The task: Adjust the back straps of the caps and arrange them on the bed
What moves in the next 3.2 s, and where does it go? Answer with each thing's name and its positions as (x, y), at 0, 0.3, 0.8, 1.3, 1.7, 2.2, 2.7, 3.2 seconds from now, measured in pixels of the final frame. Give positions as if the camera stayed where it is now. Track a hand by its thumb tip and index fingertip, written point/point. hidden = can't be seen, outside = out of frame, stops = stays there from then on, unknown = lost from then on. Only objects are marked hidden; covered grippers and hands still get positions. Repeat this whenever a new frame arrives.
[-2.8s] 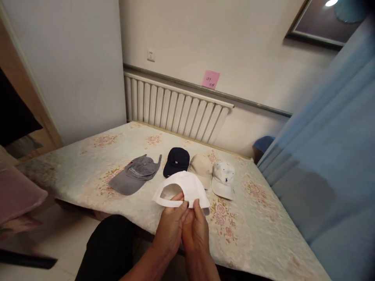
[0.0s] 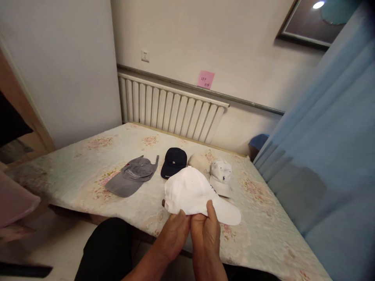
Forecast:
white CK baseball cap: (195, 195) (194, 197) (190, 193) (190, 195) (195, 205) (194, 233) (192, 234) (194, 231)
left hand: (183, 203)/(190, 189) (185, 199)/(192, 192) (176, 194)/(182, 186) (178, 197)/(179, 187) (176, 198)/(186, 193) (180, 200)/(199, 205) stops
right hand: (210, 198)/(209, 190) (205, 201)/(204, 192) (213, 203)/(219, 194) (231, 210)/(220, 196) (239, 216)/(218, 204) (219, 216)/(199, 211) (219, 217)/(201, 212) (223, 213)/(209, 206)

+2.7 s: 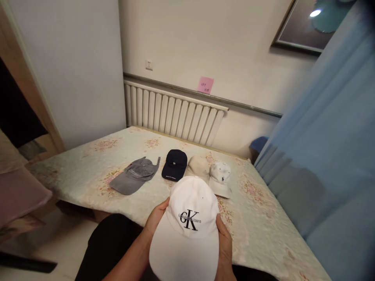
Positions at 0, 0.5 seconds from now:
right hand: (214, 211)/(196, 207) (217, 207)/(204, 202)

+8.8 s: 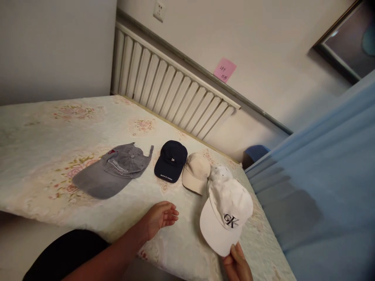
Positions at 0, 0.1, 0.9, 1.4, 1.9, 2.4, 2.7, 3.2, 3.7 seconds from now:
white CK baseball cap: (226, 215) (226, 214) (221, 207) (214, 213) (214, 220) (218, 226) (224, 230) (240, 238) (239, 237)
left hand: (174, 204)/(174, 208) (174, 204)/(174, 208) (174, 205)/(173, 208) (173, 206)/(172, 208) (173, 207)/(172, 209) (174, 214)/(174, 216) (182, 224)/(183, 222) (197, 227)/(200, 220) (193, 224)/(196, 222)
right hand: (232, 241)/(231, 229) (231, 238)/(230, 227) (227, 231)/(227, 221) (225, 238)/(222, 226) (227, 246)/(224, 232) (228, 250)/(224, 240) (229, 249)/(226, 241) (234, 249)/(230, 240) (236, 248)/(230, 239)

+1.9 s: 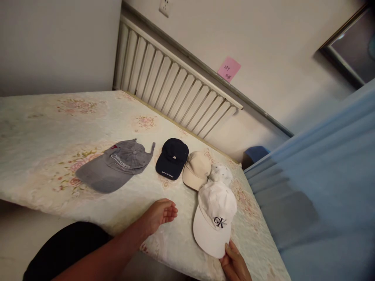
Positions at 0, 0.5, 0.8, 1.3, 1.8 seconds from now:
white CK baseball cap: (215, 217) (218, 223) (224, 227) (240, 235) (239, 234)
left hand: (174, 203)/(173, 205) (175, 210)/(175, 212) (182, 220)/(183, 218) (196, 223)/(200, 217) (193, 221)/(196, 218)
right hand: (226, 243)/(222, 230) (226, 246)/(222, 237) (227, 246)/(224, 238) (232, 245)/(228, 238) (233, 245)/(228, 237)

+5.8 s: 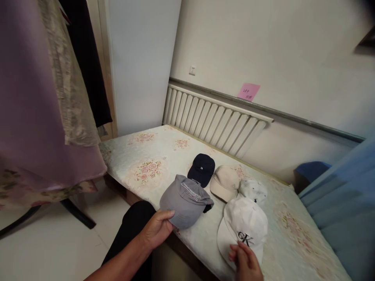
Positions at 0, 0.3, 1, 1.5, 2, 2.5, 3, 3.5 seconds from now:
gray embroidered baseball cap: (185, 201) (194, 212) (191, 234) (190, 234) (188, 219) (188, 215) (190, 233) (190, 242)
left hand: (174, 212)/(179, 200) (185, 226)/(191, 210) (176, 209)/(186, 212) (183, 213)/(191, 215) (191, 204)/(196, 207) (208, 230)/(207, 242) unknown
right hand: (231, 241)/(232, 239) (216, 224)/(212, 216) (214, 231)/(212, 214) (212, 227)/(206, 219) (185, 246)/(199, 223) (204, 238)/(212, 221) (216, 233)/(214, 225) (216, 234)/(213, 225)

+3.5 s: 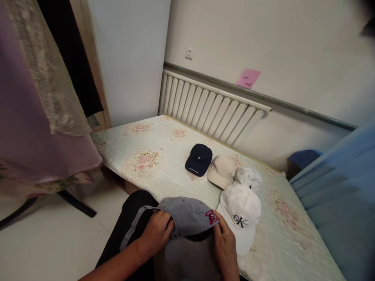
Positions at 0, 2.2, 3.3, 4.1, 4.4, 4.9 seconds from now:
gray embroidered baseball cap: (189, 226) (187, 231) (188, 233) (187, 237) (184, 235) (186, 240)
left hand: (174, 219)/(178, 219) (180, 218)/(184, 204) (181, 212)/(185, 203) (182, 216)/(186, 213) (179, 216)/(184, 213) (180, 218)/(186, 210)
right hand: (214, 218)/(210, 211) (212, 221)/(211, 209) (210, 226)/(214, 208) (212, 223)/(218, 208) (207, 224)/(210, 212) (218, 217)/(212, 211)

